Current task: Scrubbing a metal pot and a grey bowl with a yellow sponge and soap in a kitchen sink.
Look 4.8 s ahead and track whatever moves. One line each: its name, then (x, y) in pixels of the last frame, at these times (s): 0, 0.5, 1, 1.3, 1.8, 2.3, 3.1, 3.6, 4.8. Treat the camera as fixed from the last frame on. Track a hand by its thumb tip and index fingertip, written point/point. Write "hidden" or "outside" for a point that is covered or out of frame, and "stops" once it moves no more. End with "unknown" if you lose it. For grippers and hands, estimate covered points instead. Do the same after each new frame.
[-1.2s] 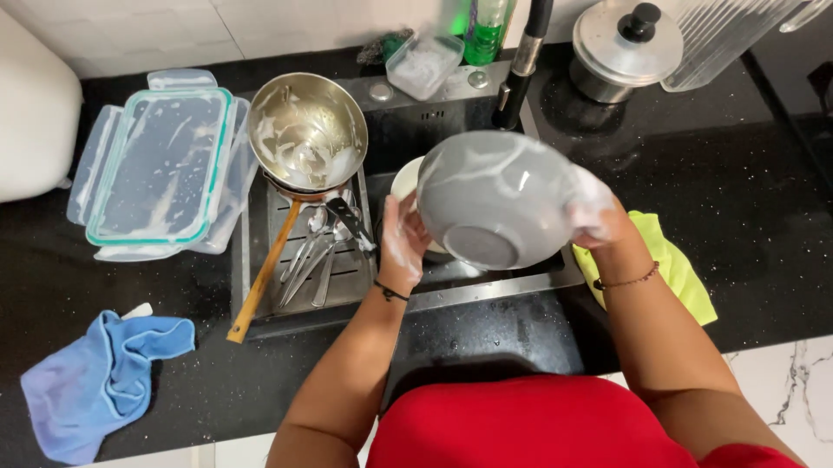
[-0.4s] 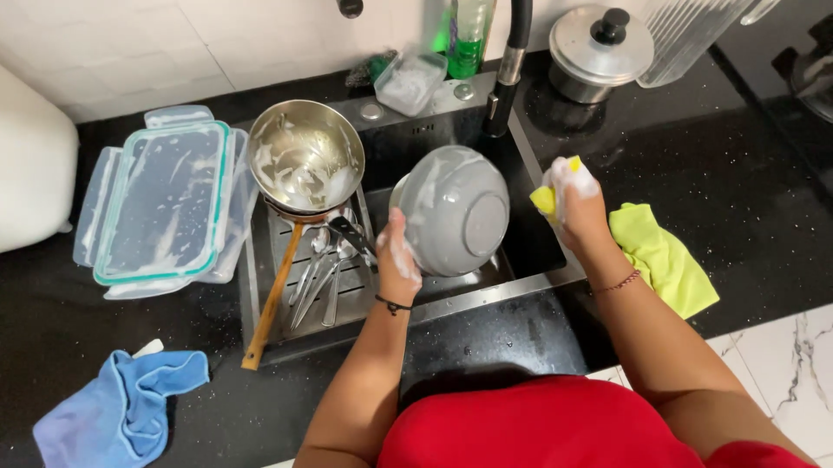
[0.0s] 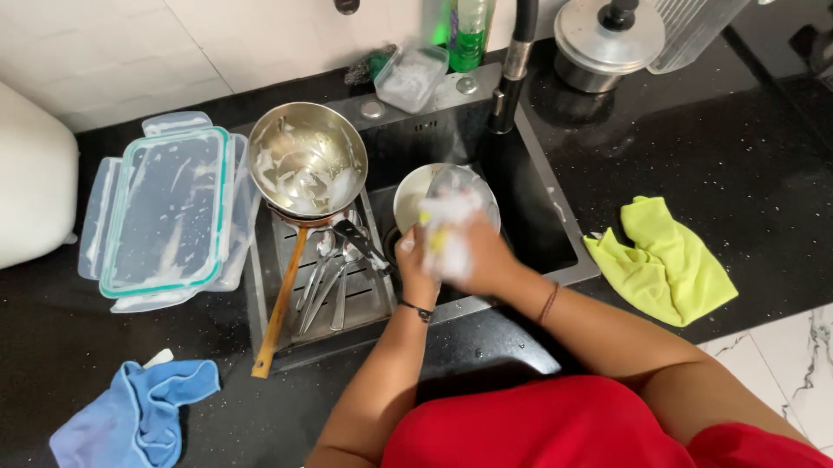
grey bowl: (465, 205) (460, 220) (457, 215) (458, 201) (451, 225) (447, 194) (472, 224) (457, 204) (473, 222)
soapy yellow sponge: (440, 234) (470, 161) (468, 148) (425, 228) (436, 194) (468, 266) (469, 179) (505, 251) (465, 165)
left hand: (422, 220)/(436, 222) (424, 219)/(440, 226) (420, 218)/(432, 235) (415, 221)/(430, 220) (415, 217)/(430, 216) (410, 271)/(386, 217) (419, 223)/(427, 214) (398, 221)/(405, 211) (434, 228)/(445, 223)
right hand: (433, 241)/(435, 220) (462, 176)/(455, 147) (459, 159)/(451, 151) (429, 236)/(416, 207) (439, 215)/(428, 185) (474, 277)/(458, 252) (461, 201)/(459, 165) (512, 239)/(487, 240) (460, 177)/(451, 166)

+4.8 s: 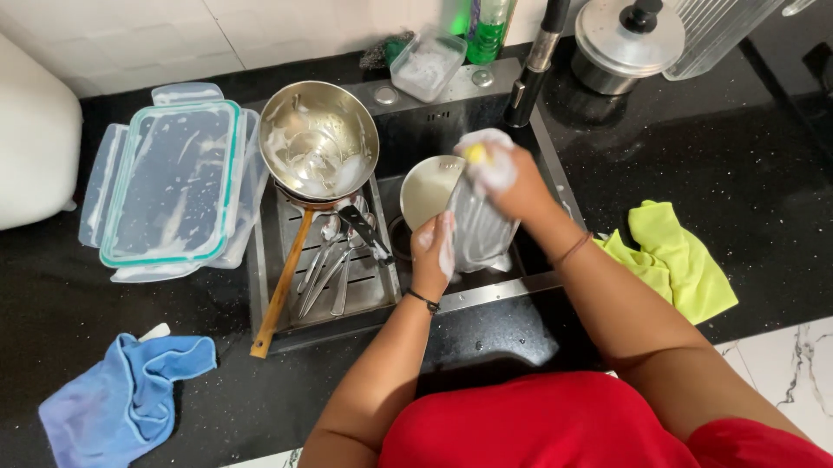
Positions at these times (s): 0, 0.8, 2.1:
grey bowl: (480, 214) (491, 203) (464, 190)
soapy yellow sponge: (478, 156) (526, 136) (465, 267)
left hand: (441, 219)/(452, 215) (436, 214)/(446, 228) (395, 210)/(425, 189)
right hand: (472, 167)/(463, 156) (530, 144)/(509, 133) (477, 281)/(451, 259)

